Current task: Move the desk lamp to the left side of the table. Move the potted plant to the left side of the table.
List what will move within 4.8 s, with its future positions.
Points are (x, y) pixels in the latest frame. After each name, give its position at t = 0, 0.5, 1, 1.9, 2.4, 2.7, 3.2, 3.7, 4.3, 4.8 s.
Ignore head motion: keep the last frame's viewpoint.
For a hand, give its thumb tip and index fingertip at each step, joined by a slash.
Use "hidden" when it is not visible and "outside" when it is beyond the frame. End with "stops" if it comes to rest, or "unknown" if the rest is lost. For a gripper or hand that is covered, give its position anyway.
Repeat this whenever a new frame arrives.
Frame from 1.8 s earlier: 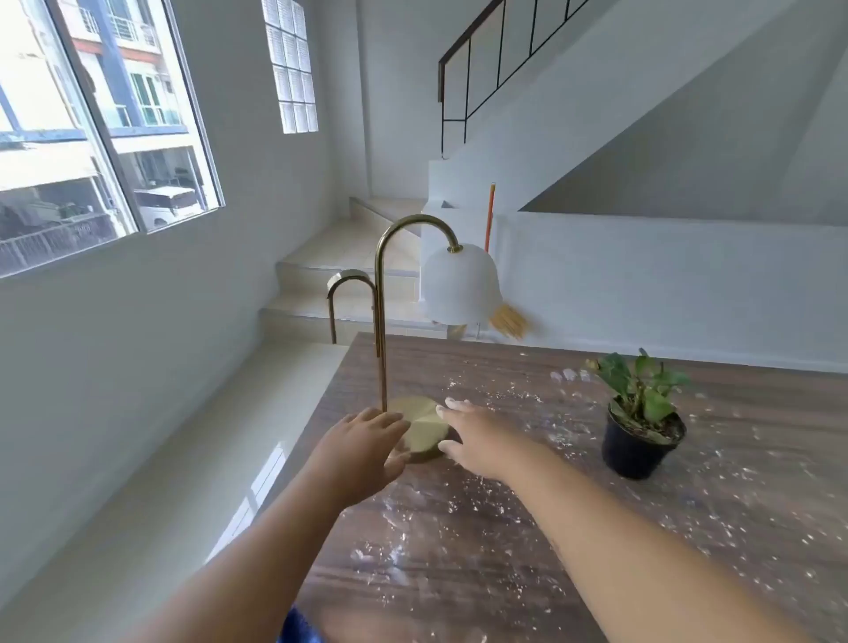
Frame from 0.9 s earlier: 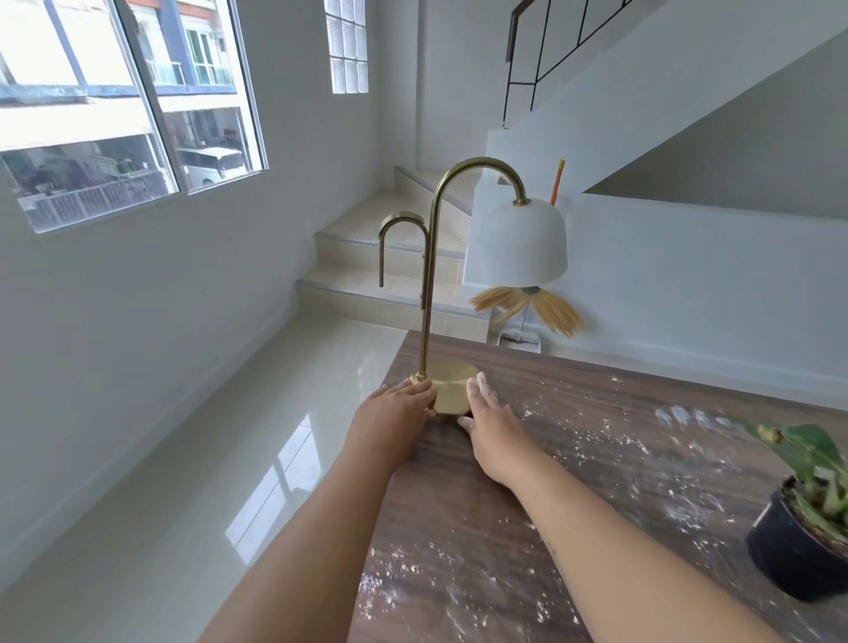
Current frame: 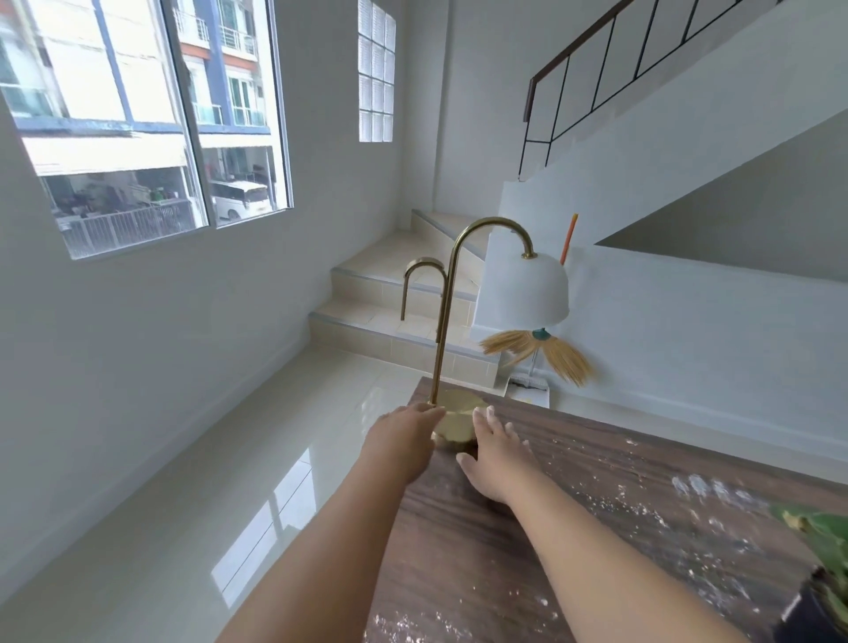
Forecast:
brass desk lamp with white shade: (454, 415) (474, 428) stops
green plant in black pot: (824, 591) (824, 591) (824, 591) (824, 591) (824, 591) (824, 591) (579, 475) (448, 431) stops
left hand: (431, 432)/(445, 399) (472, 472)/(471, 418) (641, 586)/(628, 509) outside outside outside/(845, 635) (578, 511)/(575, 492) (428, 455)/(427, 450) (397, 493)/(392, 465) outside
right hand: (460, 450)/(478, 405) (501, 478)/(513, 432) (706, 603)/(687, 557) outside outside outside (632, 532)/(630, 533) (465, 465)/(470, 460) (477, 492)/(470, 461) outside

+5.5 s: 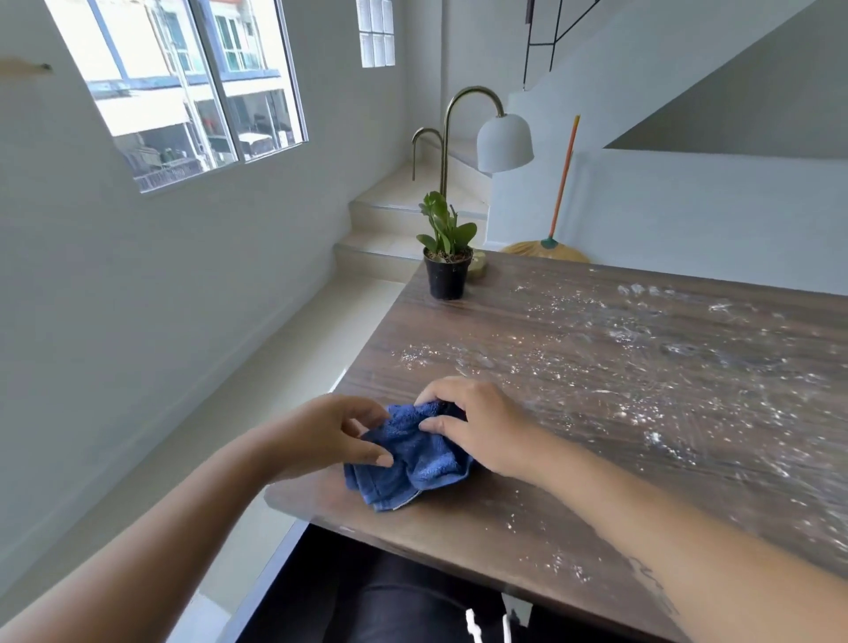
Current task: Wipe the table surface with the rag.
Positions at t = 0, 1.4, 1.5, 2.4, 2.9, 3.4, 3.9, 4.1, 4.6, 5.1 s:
blue rag: (412, 453) (503, 510) (533, 563) (686, 578) (783, 585) (841, 567) outside outside outside outside
left hand: (394, 461)/(392, 432) (481, 414)/(498, 411) (480, 417)/(497, 413) (567, 475)/(572, 455) (630, 501)/(614, 464) (696, 502)/(668, 466) (730, 501)/(697, 458) (777, 500)/(747, 445) (812, 487)/(791, 437) (812, 487)/(789, 439)
right hand: (423, 422)/(416, 413) (494, 495)/(497, 461) (530, 536)/(527, 499) (692, 560)/(680, 516) (805, 568)/(800, 524) (847, 543)/outside outside outside outside outside

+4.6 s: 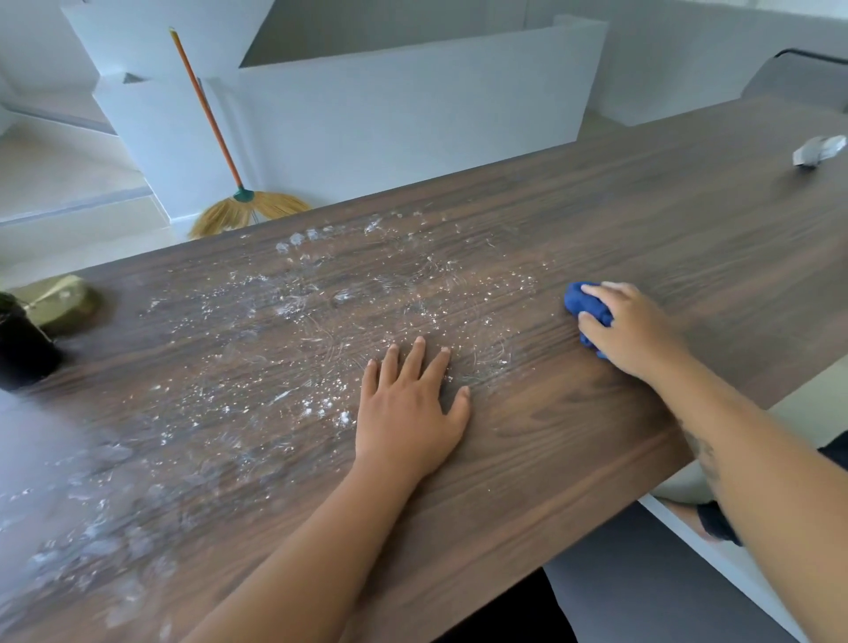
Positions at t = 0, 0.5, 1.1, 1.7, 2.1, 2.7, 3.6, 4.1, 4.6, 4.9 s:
blue rag: (587, 310) (574, 292) (502, 374) (473, 379) (475, 381) (404, 489) outside outside (462, 416) (530, 323)
left hand: (465, 385)/(445, 342) (465, 386)/(444, 344) (360, 441)/(340, 400) (335, 471)/(311, 417) (336, 470)/(313, 421) (273, 470)/(271, 441) outside outside (296, 488)/(301, 442) (419, 381)/(411, 345)
right hand: (585, 314)/(582, 288) (570, 298)/(568, 274) (500, 385)/(482, 354) (464, 386)/(456, 366) (467, 377)/(480, 379) (397, 489)/(402, 481) outside outside (453, 436)/(441, 395) (522, 327)/(520, 301)

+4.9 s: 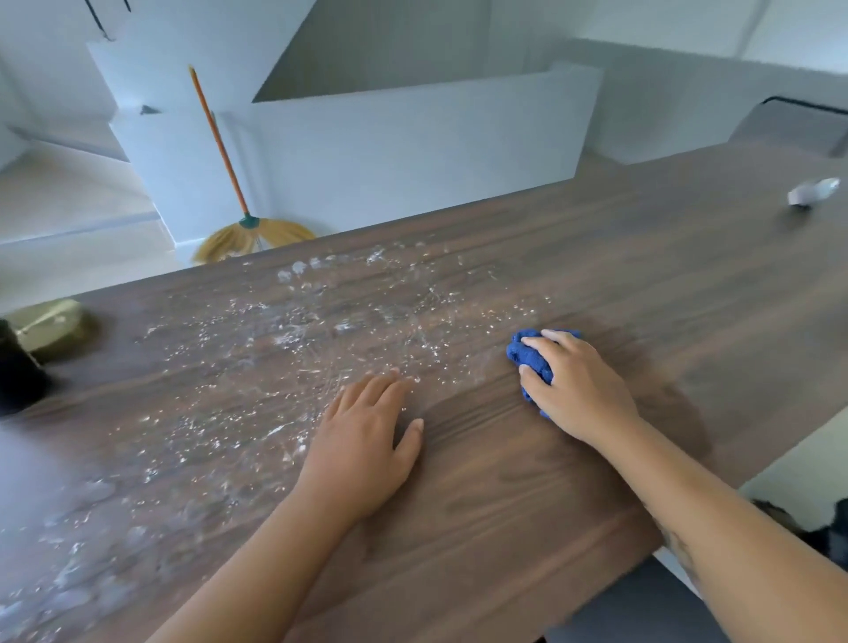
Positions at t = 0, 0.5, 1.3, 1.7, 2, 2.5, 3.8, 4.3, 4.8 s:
blue rag: (534, 359) (548, 299) (495, 287) (478, 269) (448, 260) (448, 244) (432, 243) (403, 253) (466, 295)
left hand: (420, 420)/(411, 381) (435, 362)/(417, 328) (390, 323)/(375, 299) (388, 325)/(374, 304) (387, 324)/(373, 302) (387, 326)/(373, 305) (388, 330)/(373, 311) (387, 324)/(374, 301) (388, 326)/(373, 303)
right hand: (526, 363)/(523, 336) (542, 305)/(544, 291) (496, 289)/(482, 278) (479, 270)/(464, 264) (452, 257)/(437, 253) (441, 236)/(440, 246) (429, 245)/(415, 240) (403, 250)/(388, 251) (462, 294)/(446, 295)

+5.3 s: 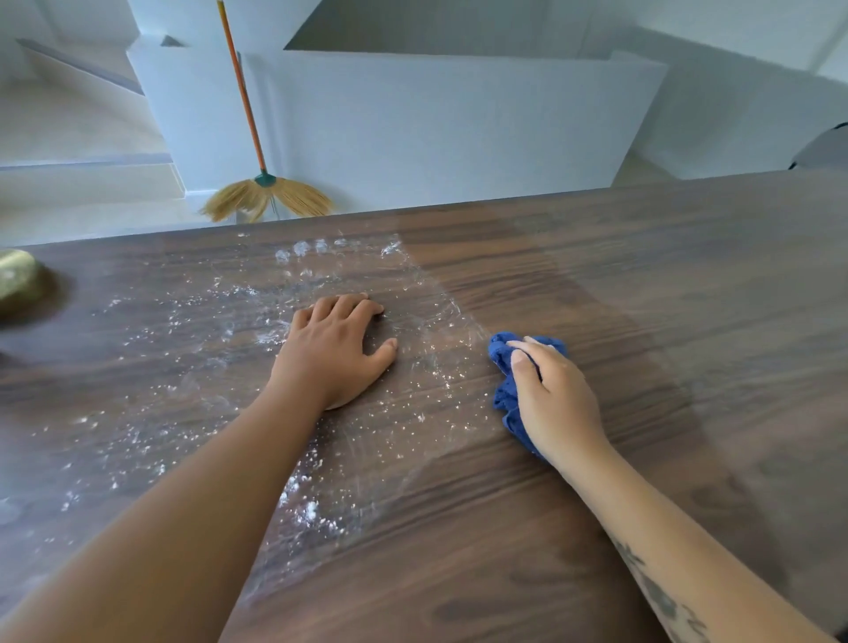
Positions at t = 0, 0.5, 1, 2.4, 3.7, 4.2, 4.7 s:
blue rag: (515, 384) (507, 396) (510, 399) (606, 269) (553, 459) (509, 383) (489, 322)
left hand: (395, 337)/(380, 304) (392, 326)/(379, 306) (321, 351)/(308, 311) (547, 165)/(531, 164) (350, 354)/(347, 330) (307, 350)/(298, 314) (304, 349)/(297, 316)
right hand: (524, 352)/(506, 343) (532, 335)/(517, 311) (484, 378)/(509, 364) outside (549, 461)/(529, 420) (489, 389)/(496, 341) (485, 315)/(477, 283)

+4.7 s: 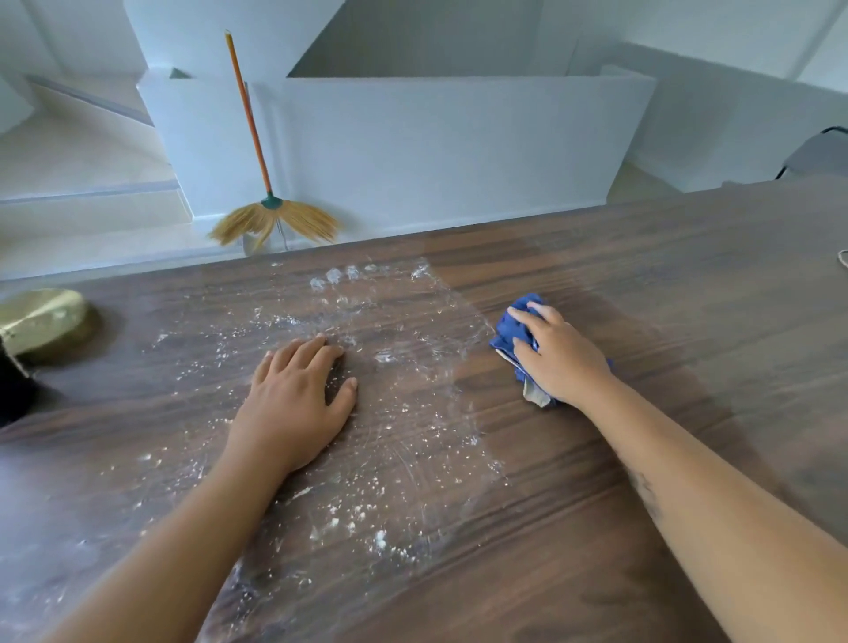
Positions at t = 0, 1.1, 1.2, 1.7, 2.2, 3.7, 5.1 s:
blue rag: (523, 343) (454, 307) (413, 318) (398, 283) (387, 264) (436, 291) (352, 286)
left hand: (353, 379)/(339, 346) (308, 338)/(293, 303) (303, 334)/(288, 305) (303, 339)/(287, 312) (303, 339)/(288, 314) (305, 338)/(288, 315) (297, 335)/(283, 313)
right hand: (520, 337)/(509, 305) (434, 302)/(436, 275) (399, 323)/(395, 294) (389, 282)/(386, 259) (377, 265)/(370, 246) (429, 286)/(427, 266) (334, 269)/(315, 268)

